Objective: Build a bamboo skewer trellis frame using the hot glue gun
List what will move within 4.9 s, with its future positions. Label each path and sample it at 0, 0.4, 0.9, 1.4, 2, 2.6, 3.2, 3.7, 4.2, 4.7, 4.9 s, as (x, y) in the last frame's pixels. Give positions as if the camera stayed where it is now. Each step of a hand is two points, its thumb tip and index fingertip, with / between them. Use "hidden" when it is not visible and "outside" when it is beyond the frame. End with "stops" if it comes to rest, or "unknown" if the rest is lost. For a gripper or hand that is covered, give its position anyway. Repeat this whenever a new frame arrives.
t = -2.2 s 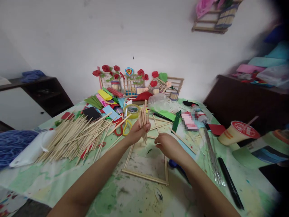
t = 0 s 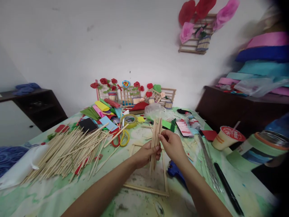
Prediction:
right hand: (159, 135)/(159, 138) (159, 138)/(158, 142) (158, 139)/(157, 141) (154, 142)/(156, 142) (150, 141)/(150, 144) (159, 132)/(156, 137) (159, 133)/(157, 135) (162, 131)/(166, 137) (167, 130)/(166, 125) (165, 132)/(165, 124) (165, 132)/(164, 123)

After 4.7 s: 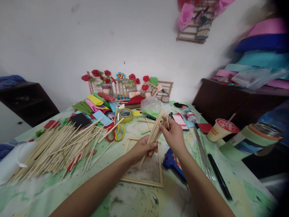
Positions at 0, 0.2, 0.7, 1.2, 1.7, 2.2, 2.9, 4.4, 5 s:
bundle of bamboo skewers: (153, 137) (153, 137) (154, 137) (154, 136) (155, 135) (154, 132) (147, 131) (147, 130) (145, 129)
small bunch of short bamboo sticks: (170, 136) (169, 135) (173, 137) (175, 137) (174, 139) (180, 136) (176, 139) (183, 136) (181, 129)
left hand: (158, 143)/(155, 142) (159, 144)/(156, 142) (158, 145)/(159, 143) (155, 140)/(158, 143) (157, 141)/(158, 142) (156, 145)/(155, 141) (151, 134)/(153, 136) (151, 133)/(150, 136) (149, 131)/(148, 134)
right hand: (161, 125)/(160, 117) (160, 125)/(160, 116) (160, 124)/(162, 123) (162, 122)/(161, 121) (160, 125)/(159, 121) (175, 117)/(177, 120) (177, 114)/(177, 121) (183, 112)/(184, 121) (194, 114)/(185, 120)

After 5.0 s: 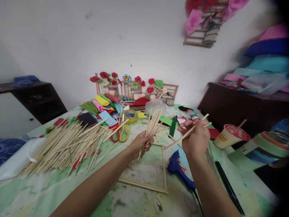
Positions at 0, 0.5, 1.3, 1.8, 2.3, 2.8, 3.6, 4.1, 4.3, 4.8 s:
bundle of bamboo skewers: (150, 131) (151, 131) (151, 130) (149, 132) (151, 133) (154, 138) (108, 102) (95, 103) (98, 102) (137, 124)
small bunch of short bamboo sticks: (188, 133) (175, 136) (187, 132) (183, 132) (179, 134) (181, 132) (165, 138) (157, 141) (154, 142) (152, 147)
left hand: (154, 134)/(153, 136) (156, 135)/(154, 137) (156, 136)/(153, 139) (155, 135)/(152, 137) (158, 138)/(156, 139) (161, 145)/(158, 144) (120, 109)/(117, 106) (107, 103)/(105, 103) (109, 104)/(107, 103) (146, 122)/(145, 127)
right hand: (202, 118)/(193, 124) (165, 126)/(165, 126) (183, 118)/(184, 125) (191, 119)/(184, 129) (175, 120)/(174, 123) (171, 123)/(176, 127) (166, 128)/(164, 133) (154, 131)/(154, 136) (149, 134)/(151, 138) (146, 137)/(145, 140)

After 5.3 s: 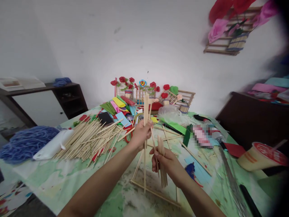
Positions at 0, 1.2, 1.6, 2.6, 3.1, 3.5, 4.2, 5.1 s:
bundle of bamboo skewers: (146, 124) (128, 120) (137, 122) (138, 122) (138, 123) (138, 123) (142, 128) (160, 130)
small bunch of short bamboo sticks: (162, 162) (176, 155) (176, 149) (175, 152) (171, 151) (169, 151) (169, 151) (179, 151)
left hand: (154, 119)/(151, 126) (129, 114)/(127, 115) (140, 118)/(140, 119) (140, 118)/(140, 119) (140, 118)/(141, 119) (141, 118)/(141, 119) (146, 120)/(147, 121) (165, 136)/(164, 138)
right hand: (153, 150)/(151, 154) (163, 145)/(162, 150) (172, 139)/(171, 142) (168, 145)/(168, 141) (169, 140)/(169, 140) (167, 141)/(166, 141) (167, 140)/(167, 141) (180, 134)/(179, 137)

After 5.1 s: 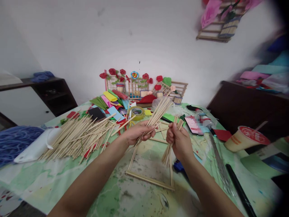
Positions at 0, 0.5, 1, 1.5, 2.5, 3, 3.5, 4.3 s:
bundle of bamboo skewers: (152, 121) (159, 129) (158, 124) (162, 142) (106, 124) hidden hidden hidden
small bunch of short bamboo sticks: (172, 140) (189, 136) (193, 134) (193, 135) (186, 135) stops
bundle of bamboo skewers: hidden hidden hidden hidden hidden hidden (73, 133) (71, 116)
left hand: (157, 127)/(157, 129) (164, 137)/(163, 137) (164, 131)/(163, 132) (171, 143)/(169, 142) (111, 122)/(110, 122) (108, 124)/(105, 123) (83, 130)/(79, 130) (75, 116)/(75, 117)
right hand: (173, 123)/(171, 127) (185, 119)/(188, 123) (191, 118)/(192, 122) (192, 118)/(193, 122) (183, 121)/(185, 124) unknown

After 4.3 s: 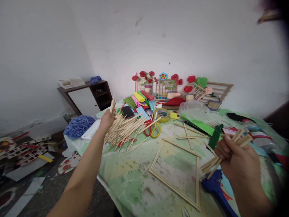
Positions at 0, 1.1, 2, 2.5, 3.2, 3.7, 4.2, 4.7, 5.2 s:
small bunch of short bamboo sticks: (225, 153) (223, 152) (225, 157) (222, 149) (239, 156) (226, 151) (192, 149) (191, 149) (215, 150)
bundle of bamboo skewers: (112, 112) (141, 131) (188, 145) (188, 149) (181, 147) (162, 118) (160, 116) (167, 127) (182, 142)
left hand: (114, 113)/(114, 113) (148, 134)/(147, 133) (199, 151)/(190, 150) (201, 157)/(192, 155) (195, 150)/(188, 149) (172, 121)/(169, 121) (168, 116)/(166, 117) (176, 125)/(173, 128) (193, 145)/(187, 147)
right hand: (222, 136)/(226, 140) (220, 136)/(222, 138) (219, 137)/(215, 138) (208, 137)/(204, 131) (239, 135)/(238, 142) (234, 136)/(222, 142) (190, 139)/(189, 143) (187, 139)/(186, 144) (206, 138)/(203, 132)

